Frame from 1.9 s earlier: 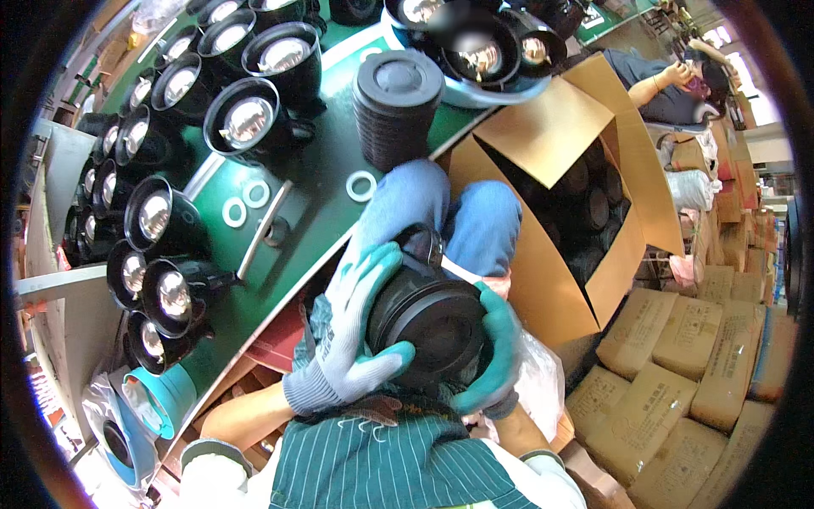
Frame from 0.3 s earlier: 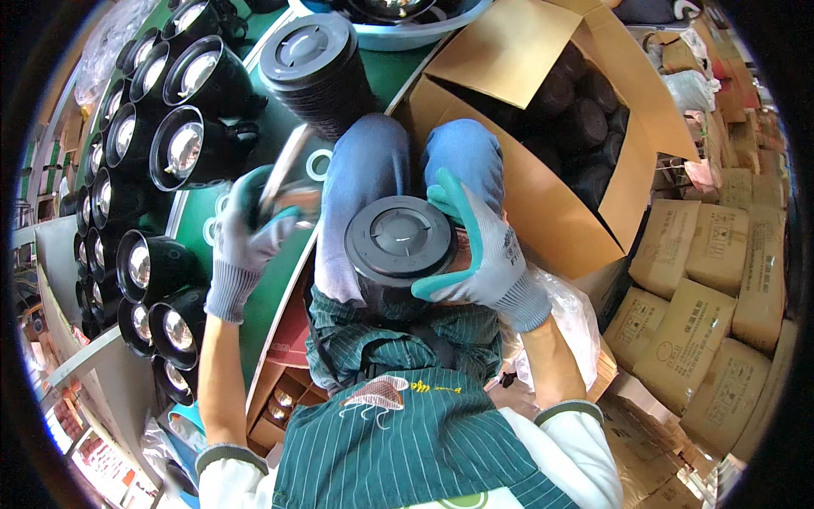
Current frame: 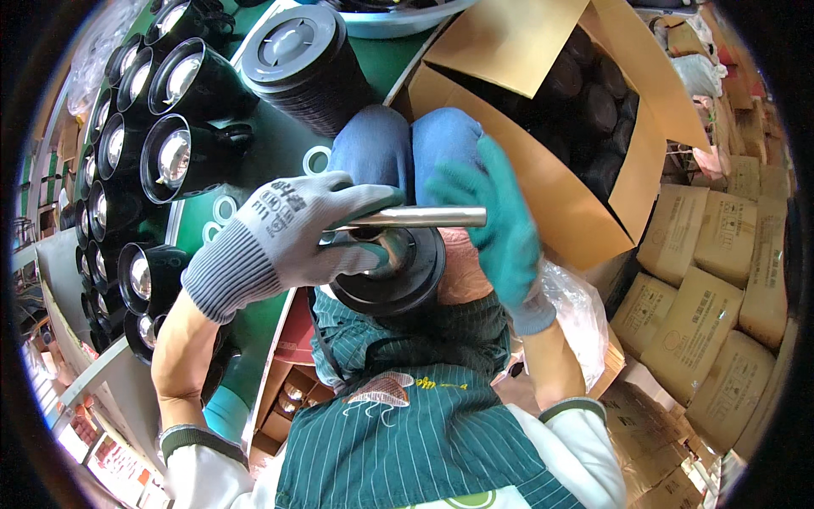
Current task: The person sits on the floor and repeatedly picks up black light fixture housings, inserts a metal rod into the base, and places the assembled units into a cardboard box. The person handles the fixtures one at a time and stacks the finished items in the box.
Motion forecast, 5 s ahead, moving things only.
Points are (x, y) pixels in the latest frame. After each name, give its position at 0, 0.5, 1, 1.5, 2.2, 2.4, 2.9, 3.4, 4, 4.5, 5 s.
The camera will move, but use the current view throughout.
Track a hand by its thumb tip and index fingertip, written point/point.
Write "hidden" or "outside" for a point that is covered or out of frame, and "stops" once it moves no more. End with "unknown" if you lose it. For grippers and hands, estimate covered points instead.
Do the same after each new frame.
metal T-handle wrench: (397, 223) (384, 220) (368, 234) (380, 242) (389, 243) (270, 212) (242, 230) stops
black thermos jug: (388, 277) (388, 277) (388, 277) (388, 277) (388, 277) (388, 287) (411, 333) (233, 151) hidden outside hidden
left hand: (374, 262)/(384, 190) (401, 311)/(362, 202) (340, 293)/(309, 272) (382, 282)/(328, 257) (388, 282)/(349, 231) (293, 244)/(278, 244) (265, 251)/(235, 239) (168, 276)/(121, 244) unknown
right hand: (503, 224)/(478, 144) (390, 107)/(335, 123) (402, 134)/(348, 147) (430, 152)/(394, 161) (497, 214)/(460, 181) (404, 330)/(413, 238) (437, 378)/(458, 337) (432, 159)/(372, 116) (500, 135)/(511, 117) (507, 128)/(518, 121) (480, 133)/(486, 113)

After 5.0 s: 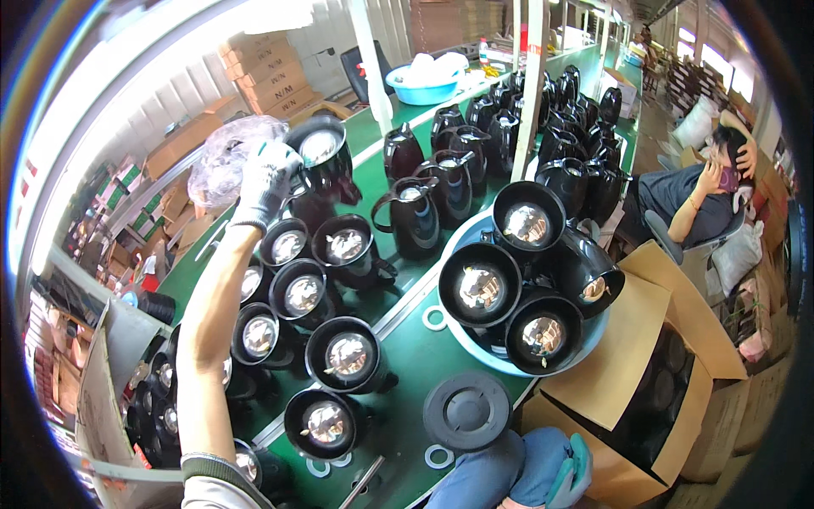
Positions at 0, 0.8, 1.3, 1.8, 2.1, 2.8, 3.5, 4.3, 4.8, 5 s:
black thermos jug: (323, 158) outside outside (401, 498) (392, 502) outside outside outside outside (509, 506)
round black base cap: (467, 411) (467, 411) (467, 411) (463, 406) outside (522, 496) outside outside (550, 508) outside
left hand: (281, 172)/(286, 168) outside outside/(402, 507) outside/(409, 490) outside/(422, 500) outside outside outside/(406, 507) outside outside
right hand: (567, 458)/(574, 439) outside outside (440, 432)/(468, 383) outside outside/(519, 496) outside/(507, 491) outside outside/(539, 488) outside/(568, 484)

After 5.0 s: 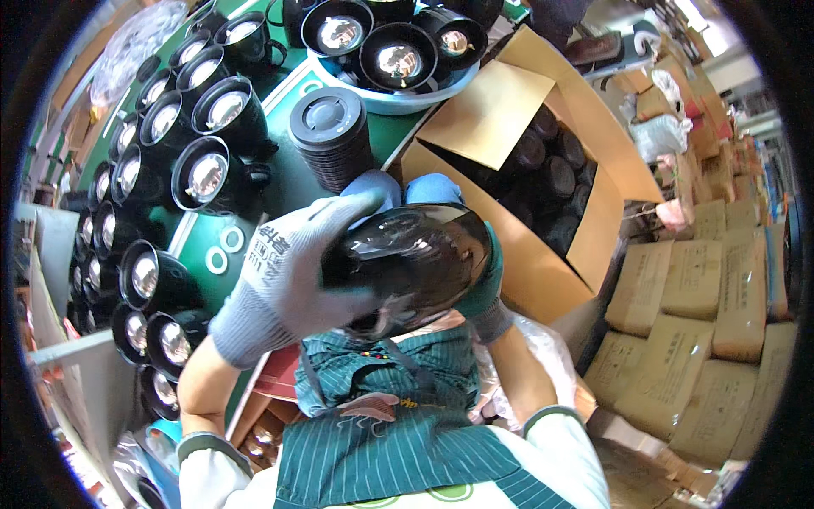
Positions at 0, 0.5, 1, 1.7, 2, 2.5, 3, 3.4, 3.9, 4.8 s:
metal T-handle wrench: (244, 250) (244, 250) (252, 247) (400, 263) (407, 263) (388, 257) (373, 265) (373, 316) (376, 250) (315, 222)
black thermos jug: (407, 265) (464, 282) (393, 318) (372, 324) stops
round black base cap: (445, 267) (421, 275) (394, 283) (385, 306) stops
left hand: (368, 289)/(376, 197) (397, 364)/(401, 245) (262, 271)/(235, 255) (383, 311)/(358, 252) (369, 283)/(372, 264) (418, 226)/(426, 233) (428, 220)/(418, 177) (363, 291)/(345, 278) (405, 301)/(356, 242) (330, 280)/(299, 212)
right hand: (461, 264)/(463, 225) (512, 234)/(466, 203) (396, 322)/(385, 234) (418, 207)/(384, 197) (449, 223)/(428, 256) (421, 398)/(428, 380) (354, 406)/(350, 373) (531, 241)/(469, 213) (372, 181)/(355, 197) (393, 348)/(406, 275)

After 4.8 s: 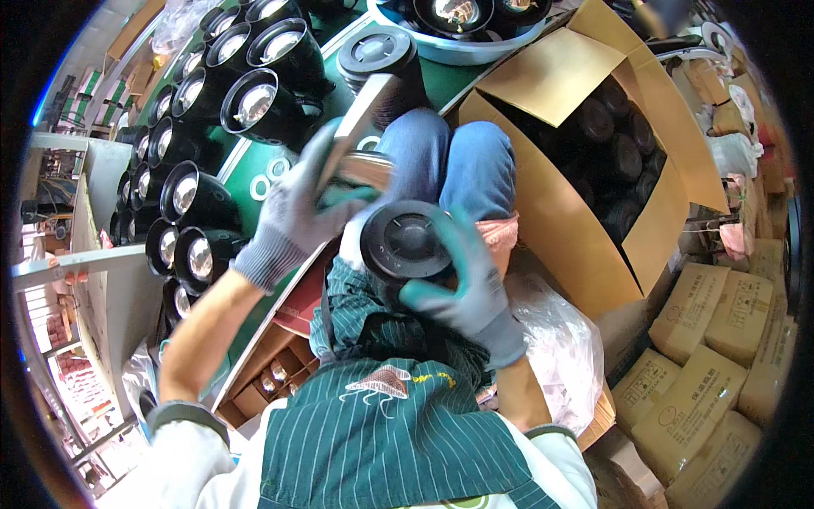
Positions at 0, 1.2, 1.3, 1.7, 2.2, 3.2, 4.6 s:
metal T-handle wrench: (350, 140) (293, 169) stops
black thermos jug: (404, 270) outside outside outside outside stops
black thermos jug: hidden outside outside outside outside (323, 216) (341, 212)
round black base cap: (375, 51) (375, 51) (375, 51) (375, 51) (375, 51) (375, 51) (401, 192)
left hand: (359, 204)/(336, 130) outside outside outside outside (320, 246)/(326, 223) (325, 198)/(359, 199)
right hand: (411, 291)/(440, 213) (504, 121)/(526, 95) (493, 90)/(511, 48) (499, 124)/(515, 110) (493, 145)/(503, 133) (351, 276)/(364, 226) (398, 290)/(394, 158)

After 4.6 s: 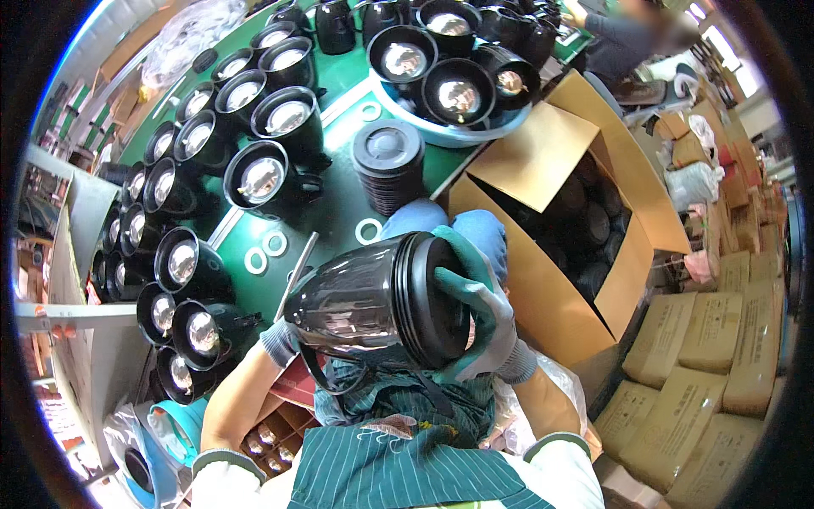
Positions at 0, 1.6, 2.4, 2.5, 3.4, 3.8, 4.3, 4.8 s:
metal T-handle wrench: (298, 270) (298, 270) (298, 270) (298, 270) (298, 270) (298, 270) (310, 266) (460, 277)
black thermos jug: (356, 303) (382, 295) (378, 300) (384, 294) (500, 307) (481, 301) (421, 332) (417, 357)
round black base cap: (432, 300) (474, 291) (480, 306) (495, 286) hidden hidden (429, 308) (424, 339)
left hand: (328, 280)/(359, 281) (322, 277)/(336, 257) (328, 271)/(331, 247) (328, 266)/(331, 238) (444, 350)/(464, 269) (325, 278)/(293, 244) (315, 279)/(301, 271) (422, 317)/(445, 268)
right hand: (428, 378)/(430, 275) (462, 312)/(451, 257) (459, 367)/(467, 264) (464, 347)/(473, 267) (545, 254)/(510, 236) (525, 305)/(498, 243) (435, 345)/(453, 250) (533, 274)/(490, 234)

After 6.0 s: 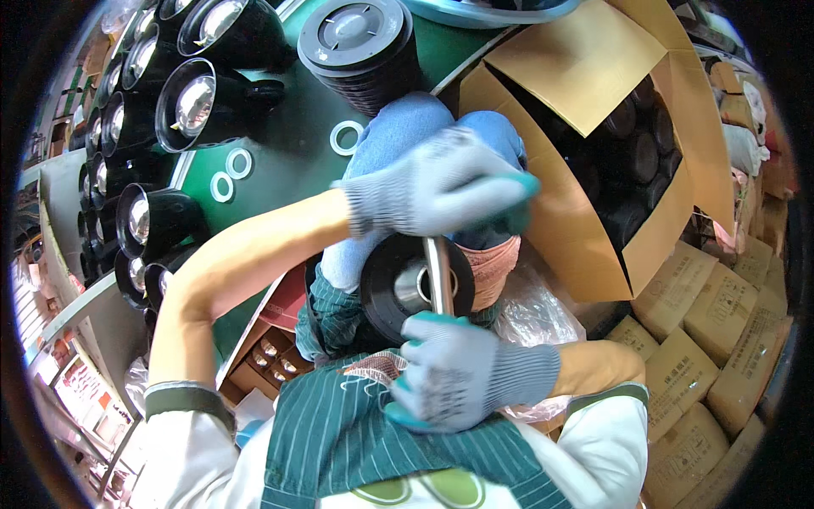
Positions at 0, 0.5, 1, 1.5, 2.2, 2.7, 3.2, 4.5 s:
metal T-handle wrench: (436, 274) (434, 299) (442, 244) (419, 305) (421, 279) (397, 284) (280, 166) (262, 179)
black thermos jug: (410, 305) (410, 305) (410, 305) (410, 305) (410, 305) (410, 305) (405, 307) outside
left hand: (522, 207)/(515, 216) (421, 266)/(421, 210) (454, 285)/(400, 224) (405, 306)/(412, 242) (426, 265)/(468, 201) (426, 243)/(458, 206) (293, 200)/(269, 168) outside
right hand: (403, 403)/(417, 383) (355, 439)/(320, 404) (464, 161)/(445, 165) (502, 294)/(491, 322) (440, 393)/(468, 376) (410, 402)/(408, 371) (405, 368)/(423, 304) (535, 179)/(498, 152)

